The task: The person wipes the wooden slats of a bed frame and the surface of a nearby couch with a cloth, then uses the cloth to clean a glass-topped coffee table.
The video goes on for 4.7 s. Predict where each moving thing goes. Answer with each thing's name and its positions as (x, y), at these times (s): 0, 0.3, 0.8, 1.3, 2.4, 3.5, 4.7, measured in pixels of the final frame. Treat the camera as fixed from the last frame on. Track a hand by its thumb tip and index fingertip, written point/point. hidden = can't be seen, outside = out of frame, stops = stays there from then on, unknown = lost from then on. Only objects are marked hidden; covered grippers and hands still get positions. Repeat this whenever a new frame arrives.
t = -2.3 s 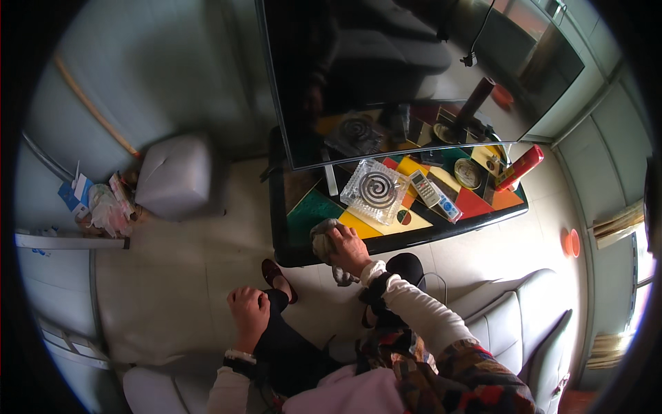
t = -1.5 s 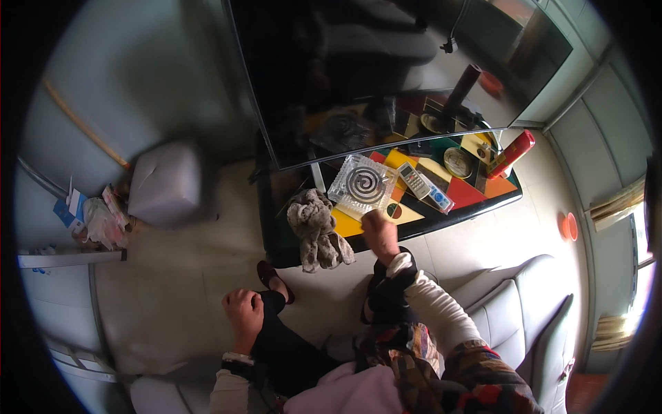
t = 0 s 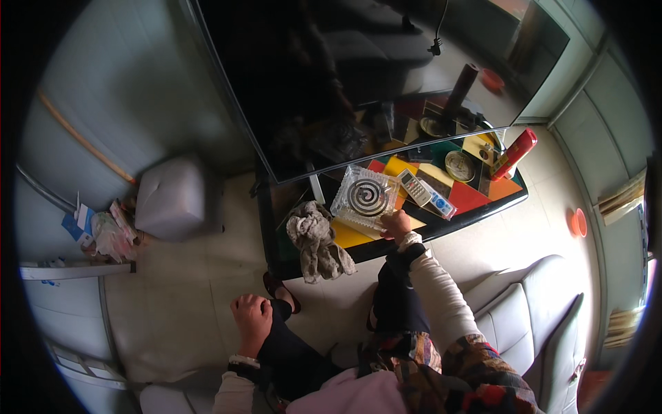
square glass tray with mosquito coil: (366, 198) (363, 197) (365, 198) (374, 203) (518, 331) (519, 342) (519, 342)
pair of remote controls: (426, 194) (426, 194) (426, 194) (426, 194) (426, 194) (426, 194) (411, 182)
left hand: (266, 298)/(263, 300) (265, 299)/(262, 301) (266, 298)/(262, 300) (268, 297)/(265, 298) (273, 289)/(269, 289) (279, 292)/(275, 293) (267, 299)/(264, 299)
right hand: (384, 211)/(386, 220) (379, 211)/(379, 221) (380, 212)/(379, 220) (392, 219)/(390, 223) (509, 346)/(505, 348) (483, 300)/(490, 301) (407, 193)/(420, 182)

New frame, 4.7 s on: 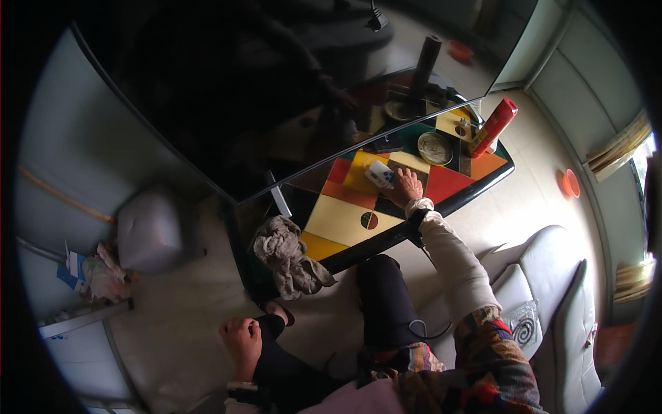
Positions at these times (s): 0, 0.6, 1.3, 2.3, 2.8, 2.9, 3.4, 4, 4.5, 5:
gray cleaning cloth: (288, 257) (288, 257) (288, 257) (288, 257) (288, 257) (288, 257) (288, 257) (268, 245) (263, 244) (265, 271)
pair of remote controls: (383, 176) (385, 174) (448, 183) (536, 280) (533, 285) (539, 282) (538, 292) stops
right hand: (383, 186)/(396, 171) (385, 190)/(398, 173) (438, 195)/(454, 187) (528, 288)/(537, 286) (526, 286)/(534, 292) (535, 278)/(545, 283) (388, 223)/(392, 190) (270, 241)/(260, 222) (259, 223)/(254, 198) (280, 281)/(265, 265)

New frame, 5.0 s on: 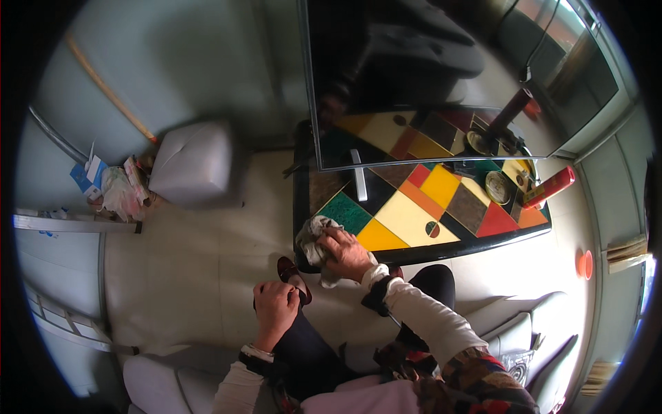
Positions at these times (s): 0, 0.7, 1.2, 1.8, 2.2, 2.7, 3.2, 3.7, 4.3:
gray cleaning cloth: (319, 244) (391, 209) (381, 230) (393, 204) (421, 218) (354, 240) (446, 236) (325, 242) (395, 225)
right hand: (328, 259)/(320, 238) (400, 186)/(405, 168) (389, 227)/(389, 207) (408, 181)/(410, 164) (438, 207)/(444, 190) (361, 245)/(358, 229) (459, 224)/(469, 209) (335, 253)/(330, 234) (397, 208)/(405, 184)

